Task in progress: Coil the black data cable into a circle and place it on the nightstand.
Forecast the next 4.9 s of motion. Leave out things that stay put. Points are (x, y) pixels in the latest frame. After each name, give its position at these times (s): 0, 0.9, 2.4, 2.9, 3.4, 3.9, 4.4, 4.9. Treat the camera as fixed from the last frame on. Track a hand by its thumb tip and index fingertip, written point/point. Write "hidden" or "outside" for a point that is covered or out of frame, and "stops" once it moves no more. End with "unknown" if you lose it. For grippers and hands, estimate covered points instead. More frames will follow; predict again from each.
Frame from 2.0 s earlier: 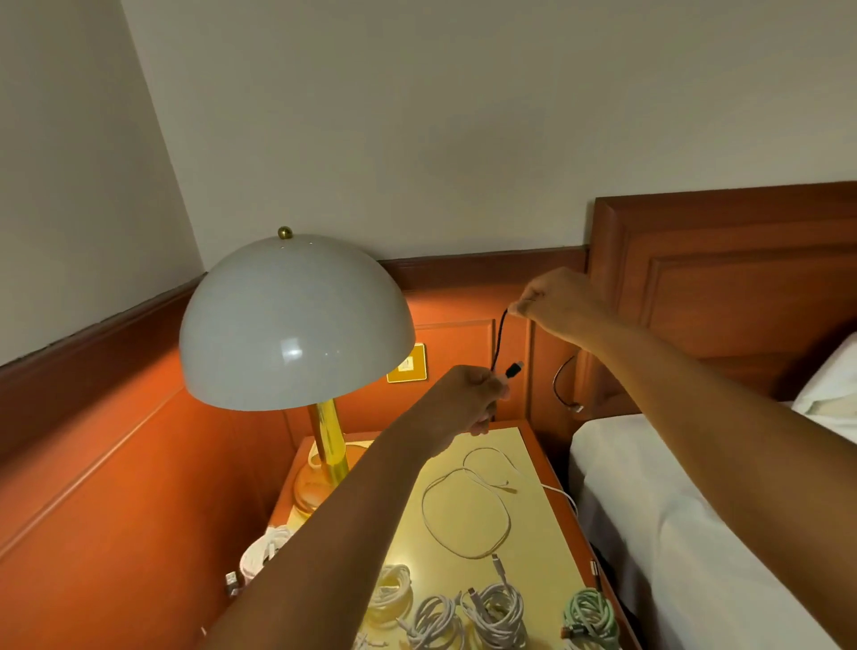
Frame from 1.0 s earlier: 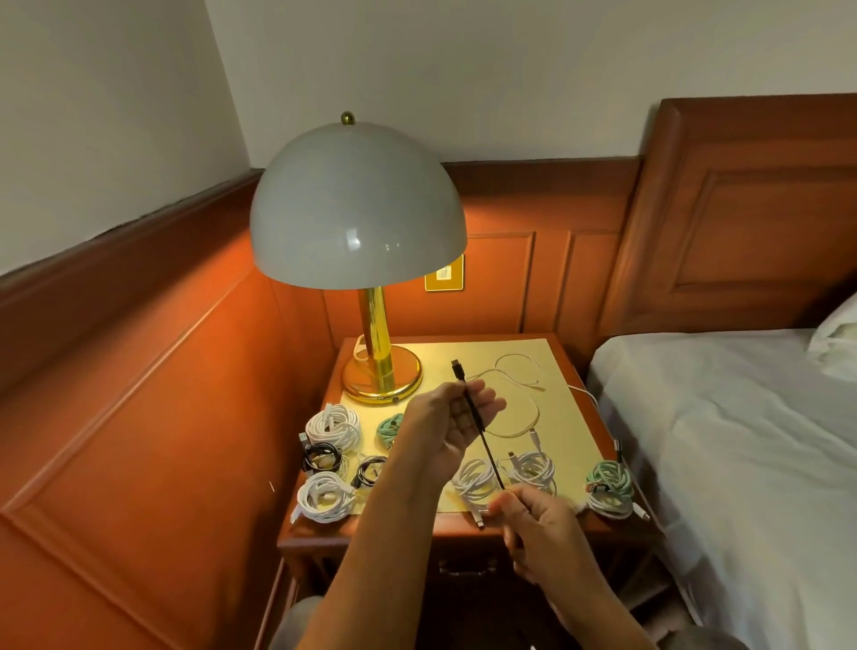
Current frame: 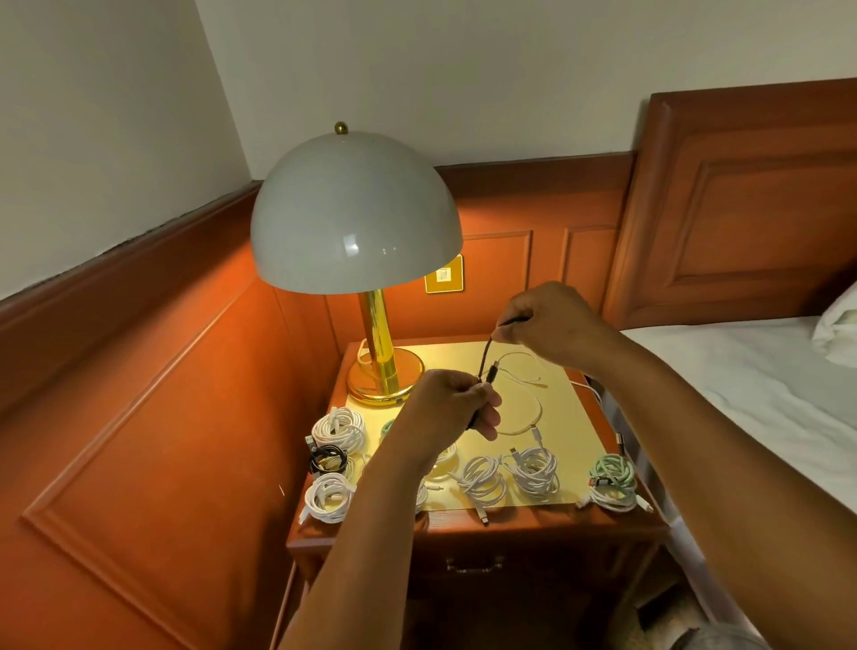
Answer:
black data cable: (483, 375) (471, 407) (469, 408) (485, 416) (484, 414) (483, 427) (485, 431) (478, 454)
left hand: (482, 387)/(495, 406) (466, 386)/(486, 384) (457, 400)/(474, 394) (471, 407)/(493, 408) (461, 390)/(460, 403) (470, 402)/(471, 414) (477, 412)/(481, 413) (467, 428)/(476, 434)
right hand: (491, 329)/(489, 331) (491, 440)/(490, 470) (463, 425)/(471, 403) (481, 422)/(487, 412) (499, 410)/(505, 406) (491, 411)/(494, 404) (494, 411)/(494, 407) (503, 418)/(493, 415)

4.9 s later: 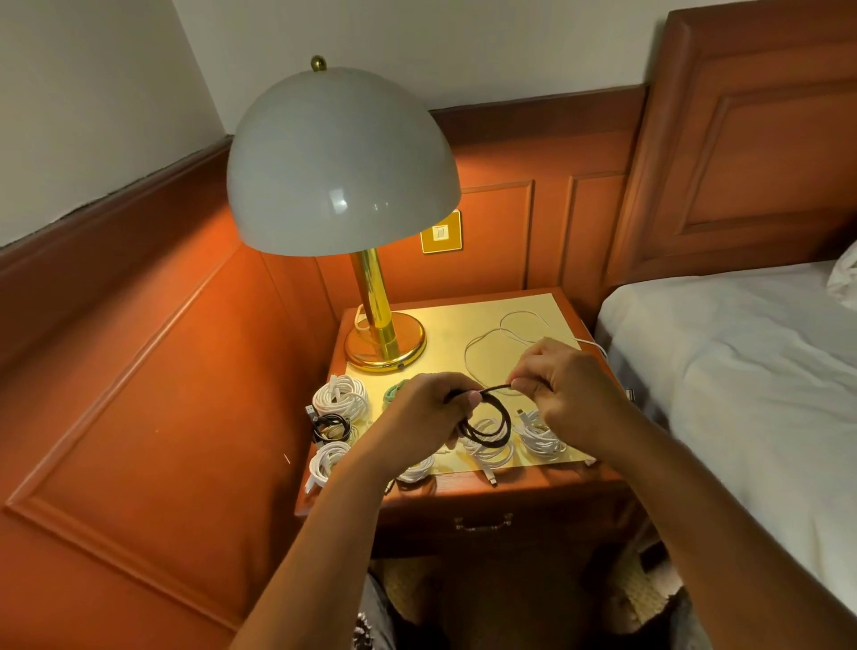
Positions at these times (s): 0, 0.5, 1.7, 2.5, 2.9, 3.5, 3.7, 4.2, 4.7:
black data cable: (486, 418) (492, 409) (498, 411) (496, 396) (492, 381) (510, 404) (517, 412) (527, 423) (512, 437)
left hand: (474, 392)/(484, 398) (477, 385)/(486, 401) (483, 388)/(487, 393) (474, 373)/(482, 383) (461, 367)/(475, 377) (487, 388)/(495, 404) (493, 396)/(500, 413) (509, 407)/(506, 413) (500, 415)/(498, 425)
right hand: (512, 380)/(501, 377) (529, 385)/(521, 387) (510, 378)/(488, 384) (551, 415)/(540, 408) (516, 400)/(510, 386) (524, 406)/(512, 391) (523, 412)/(516, 398) (539, 420)/(533, 407) (525, 430)/(517, 422)

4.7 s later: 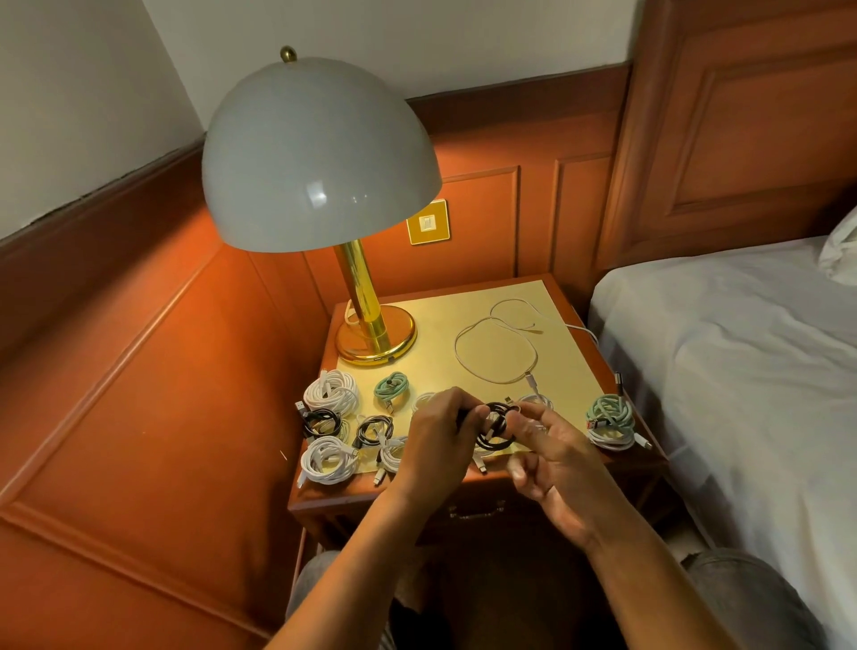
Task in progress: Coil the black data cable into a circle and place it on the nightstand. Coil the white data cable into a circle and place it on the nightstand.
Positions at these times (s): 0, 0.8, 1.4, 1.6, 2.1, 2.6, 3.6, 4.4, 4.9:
black data cable: (494, 425) (484, 443) (467, 423) (447, 431) (443, 414) (431, 393) (435, 404) stops
left hand: (483, 404)/(481, 413) (469, 430)/(469, 441) (449, 421)/(456, 428) (431, 416)/(434, 427) (427, 403)/(432, 412) (416, 387)/(417, 394) (399, 389)/(412, 383) (456, 333)/(454, 331) (452, 328)/(453, 329)
right hand: (506, 418)/(500, 410) (488, 449)/(494, 420) (461, 427)/(469, 436) (460, 447)/(461, 458) (451, 404)/(447, 399) (441, 383)/(437, 381) (442, 374)/(438, 376) (565, 312)/(561, 318) (569, 301)/(569, 302)

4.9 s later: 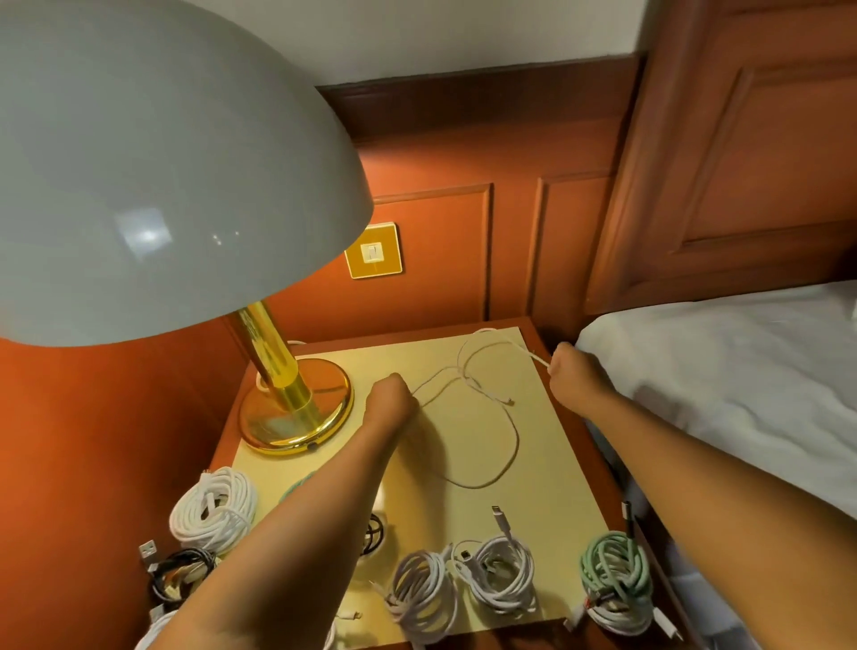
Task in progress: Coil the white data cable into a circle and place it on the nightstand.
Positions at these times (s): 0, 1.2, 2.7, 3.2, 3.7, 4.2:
white data cable: (475, 402) (474, 350) (445, 286) (425, 304) (446, 294) (428, 311)
left hand: (399, 399)/(401, 398) (451, 267)/(473, 273) (430, 269)/(453, 274) (413, 289)/(430, 271) (448, 308)/(458, 327) (411, 296)/(440, 287)
right hand: (555, 368)/(554, 369) (489, 352)/(482, 359) (462, 297)/(460, 324) (451, 325)/(459, 354) (449, 261)/(463, 265) (438, 342)/(435, 368)

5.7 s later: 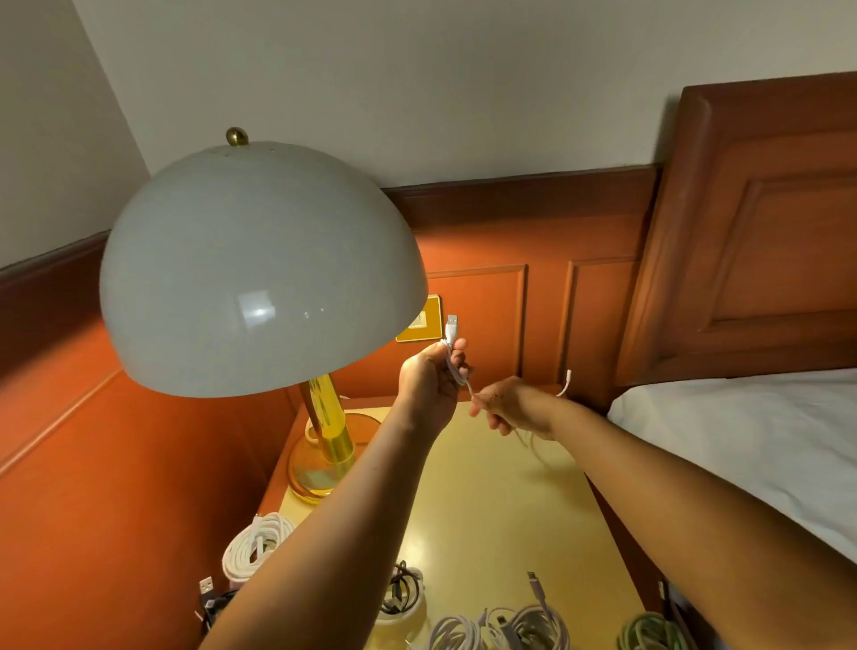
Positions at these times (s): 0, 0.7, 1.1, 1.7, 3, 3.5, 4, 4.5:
white data cable: (457, 367) (468, 372) (490, 354) (430, 501) (371, 638) outside outside outside
left hand: (450, 349)/(466, 343) (467, 358)/(486, 375) (486, 350)/(498, 349) (419, 455)/(457, 466) (369, 574)/(402, 594) (337, 609)/(348, 626) (341, 646)/outside (326, 626)/outside
right hand: (474, 398)/(474, 420) (477, 345)/(478, 356) (506, 338)/(496, 364) (448, 620)/(423, 649) outside outside (414, 649)/outside outside

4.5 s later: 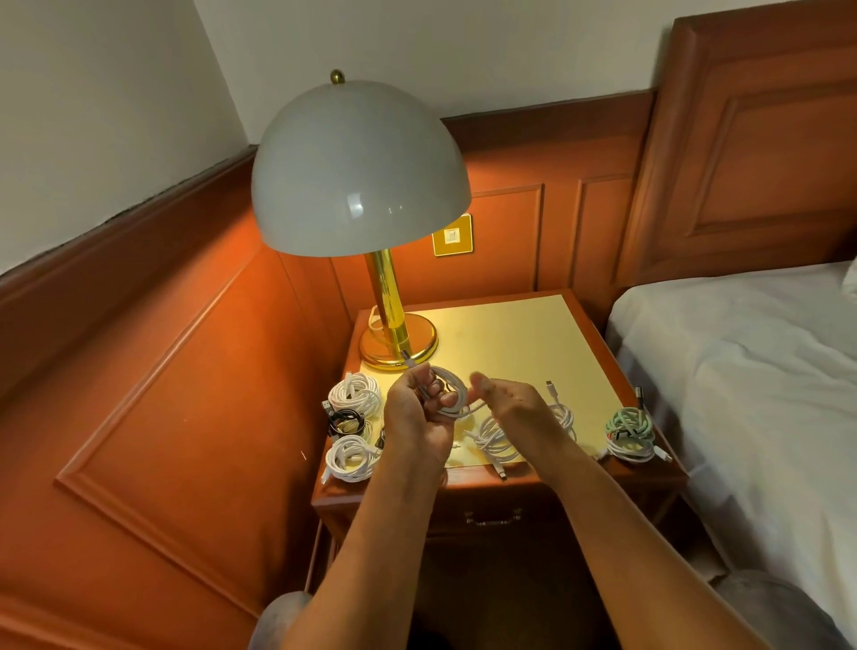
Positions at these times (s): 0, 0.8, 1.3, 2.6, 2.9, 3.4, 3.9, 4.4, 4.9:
white data cable: (447, 395) (466, 408) (485, 426) (487, 460) (489, 462) (472, 450) (490, 443) (503, 459) (506, 461)
left hand: (433, 371)/(430, 374) (449, 394)/(454, 409) (463, 413)/(476, 429) (473, 441)/(492, 457) (482, 445)/(501, 461) (459, 441)/(477, 456) (475, 431)/(483, 435) (492, 441)/(506, 446) (492, 441)/(503, 453)
right hand: (470, 376)/(460, 407) (511, 415)/(503, 437) (541, 440)/(534, 451) (510, 472)/(494, 457) (497, 467)/(493, 425) (502, 434)/(492, 418) (542, 444)/(541, 436) (510, 469)/(503, 448) (495, 458)/(490, 435)

